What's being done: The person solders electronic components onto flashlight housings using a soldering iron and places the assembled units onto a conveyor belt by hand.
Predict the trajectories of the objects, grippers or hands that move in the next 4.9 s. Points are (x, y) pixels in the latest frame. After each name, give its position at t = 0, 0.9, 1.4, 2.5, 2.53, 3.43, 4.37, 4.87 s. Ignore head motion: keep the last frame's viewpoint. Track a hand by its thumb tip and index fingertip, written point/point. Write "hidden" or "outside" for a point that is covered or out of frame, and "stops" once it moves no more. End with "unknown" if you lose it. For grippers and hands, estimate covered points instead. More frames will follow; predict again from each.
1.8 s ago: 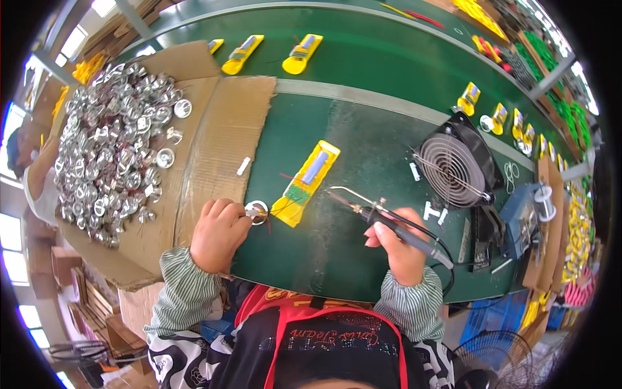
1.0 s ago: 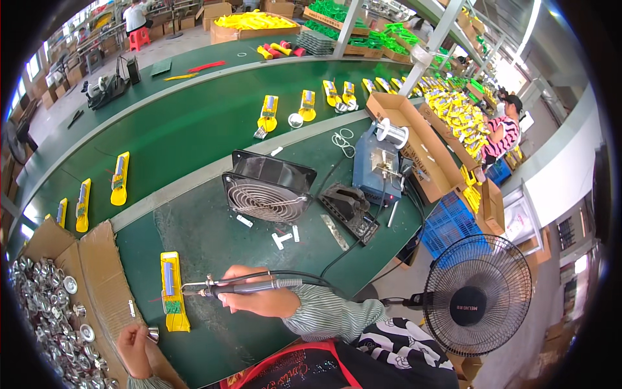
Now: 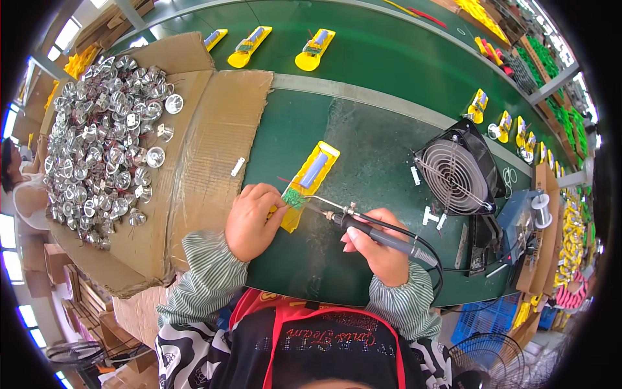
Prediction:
soldering iron with grey handle: (374, 233) (381, 227) (395, 234) (415, 226) (414, 228) (413, 236) (403, 229) (400, 229)
yellow flashlight housing: (307, 185) (309, 184) (308, 184) (462, 90) stops
yellow flashlight housing: (315, 50) (315, 50) (315, 50) (334, 41) (332, 38) (302, 190) (294, 192) (294, 192)
left hand: (281, 211)/(278, 207) (283, 210)/(279, 206) (282, 209)/(278, 205) (352, 68)/(360, 38) (344, 68)/(352, 37) (281, 218)/(281, 190) (104, 206)/(101, 223) (126, 159)/(128, 156)
right hand: (351, 233)/(355, 224) (359, 226)/(363, 218) (379, 232)/(383, 224) (406, 218)/(406, 215) (404, 219)/(403, 216) (398, 232)/(403, 225) (393, 230)/(396, 223) (388, 231)/(393, 224)

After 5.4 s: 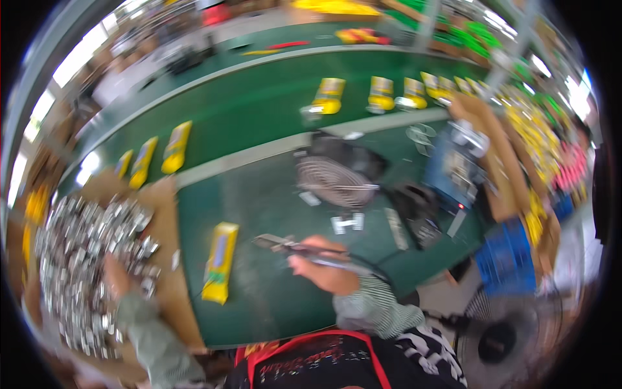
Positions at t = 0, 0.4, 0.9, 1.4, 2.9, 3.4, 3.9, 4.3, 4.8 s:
soldering iron with grey handle: (311, 254) (313, 255) (307, 255) (306, 257) (300, 268) (306, 270) (309, 261) stops
left hand: (115, 268)/(113, 259) (87, 208)/(81, 201) (118, 203)/(114, 205) (123, 220)/(119, 231) (130, 249)/(124, 243) (117, 333)/(109, 326) (116, 297)/(105, 291) (107, 270)/(102, 265) (164, 284)/(159, 279)

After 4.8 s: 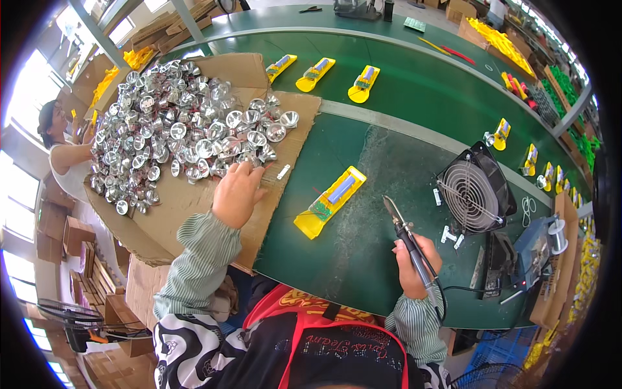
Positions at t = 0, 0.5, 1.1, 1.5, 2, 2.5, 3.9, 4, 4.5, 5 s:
soldering iron with grey handle: (410, 245) (409, 247) (402, 242) (397, 245) (383, 241) (377, 238) (394, 241) (392, 240) (379, 240) (383, 240)
left hand: (260, 183)/(257, 175) (282, 188)/(280, 184) (301, 194)/(300, 191) (309, 216)/(305, 214) (304, 218)/(300, 218) (306, 218)/(302, 218) (286, 213)/(286, 209) (291, 211)/(290, 209) (304, 219)/(301, 215) (305, 220)/(301, 216)
right hand: (402, 245)/(409, 236) (397, 246)/(406, 239) (390, 244)/(397, 233) (384, 246)/(390, 235) (361, 239)/(365, 230) (356, 238)/(360, 230) (376, 240)/(381, 233) (374, 239)/(379, 231) (358, 240)/(361, 232) (363, 239)/(367, 230)

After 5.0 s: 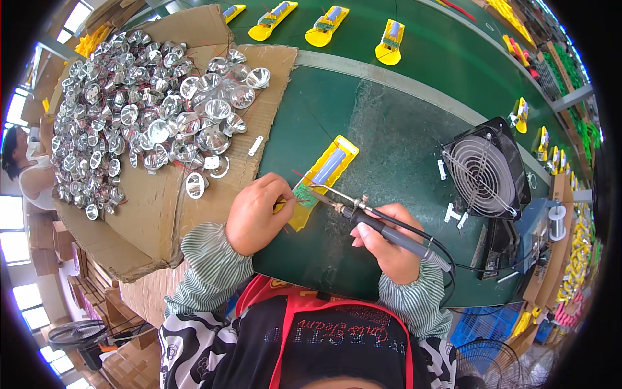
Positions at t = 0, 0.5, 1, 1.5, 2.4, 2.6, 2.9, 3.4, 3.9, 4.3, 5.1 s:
soldering iron with grey handle: (385, 230) (391, 228) (395, 232) (385, 236) (380, 232) (387, 232) (399, 231) (420, 236) (438, 236) (438, 232) (436, 240)
yellow flashlight housing: (320, 181) (320, 181) (320, 181) (320, 181) (320, 181) (320, 181) (320, 181) (331, 178) (481, 83) (500, 96) (500, 96)
yellow flashlight housing: (390, 42) (390, 42) (390, 42) (390, 42) (390, 42) (390, 42) (390, 42) (390, 42) (390, 42) (437, 44) (331, 186)
left hand: (288, 203)/(283, 199) (278, 207)/(278, 196) (285, 199)/(285, 192) (292, 206)/(288, 205) (291, 209)/(287, 209) (291, 209)/(286, 209) (292, 208)/(287, 210) (304, 220)/(299, 195) (463, 96)/(450, 78) (415, 74)/(418, 49) (227, 201)/(218, 189)
right hand: (361, 229)/(365, 218) (372, 229)/(377, 216) (376, 231)/(382, 218) (366, 236)/(370, 224) (356, 231)/(361, 222) (363, 231)/(367, 220) (380, 230)/(385, 220) (407, 234)/(411, 225) (424, 231)/(428, 225) (426, 231)/(431, 226) (425, 237)/(430, 230)

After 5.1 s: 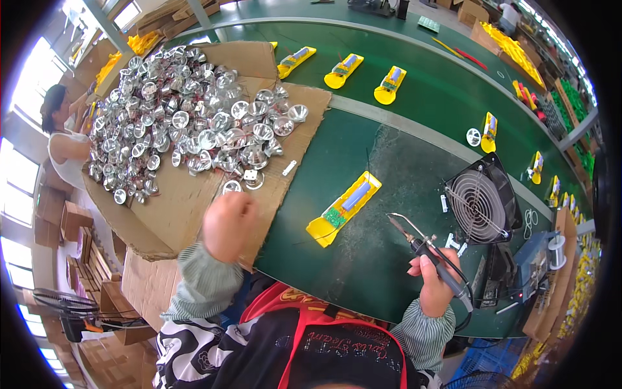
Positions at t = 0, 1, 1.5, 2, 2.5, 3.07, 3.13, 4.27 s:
soldering iron with grey handle: (433, 262) (402, 262) (392, 255) (399, 256) (403, 261) (399, 259) (398, 259) (392, 255)
left hand: (257, 211)/(251, 199) (314, 228)/(312, 226) (319, 231)/(315, 229) unknown
right hand: (423, 258)/(428, 253) (384, 258)/(389, 250) (373, 254)/(378, 246) (381, 256)/(384, 247) (386, 260)/(391, 250) (382, 257)/(386, 248) (380, 257)/(384, 248) (370, 251)/(374, 244)

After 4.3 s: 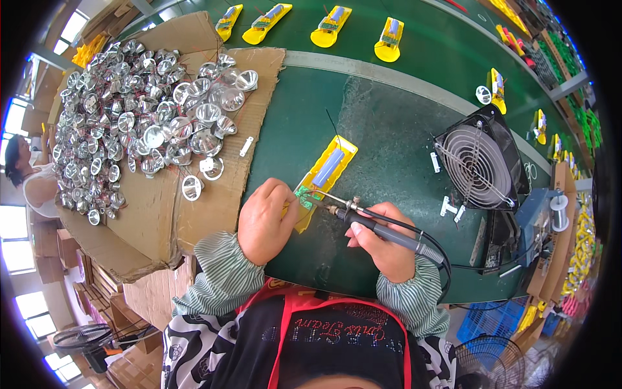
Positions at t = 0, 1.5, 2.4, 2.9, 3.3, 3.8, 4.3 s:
soldering iron with grey handle: (381, 230) (427, 229) (431, 239) (417, 237) (412, 236) (405, 239) (387, 229)
yellow flashlight housing: (322, 182) (481, 75) (486, 79) stops
yellow flashlight housing: (390, 39) (390, 39) (339, 122) (317, 173) stops
silver reflector cup with wires: hidden hidden hidden (190, 179) (194, 135) (259, 213) hidden
left hand: (293, 204)/(289, 201) (444, 76)/(442, 67) (317, 177)/(332, 157) (197, 172)/(194, 166) (197, 116)/(199, 113) (269, 187)/(268, 185) (292, 203)/(287, 202)
right hand: (355, 228)/(358, 219) (411, 222)/(411, 215) (411, 234)/(417, 225) (403, 236)/(408, 226) (399, 235)/(404, 225) (383, 235)/(389, 225) (362, 226)/(364, 215)

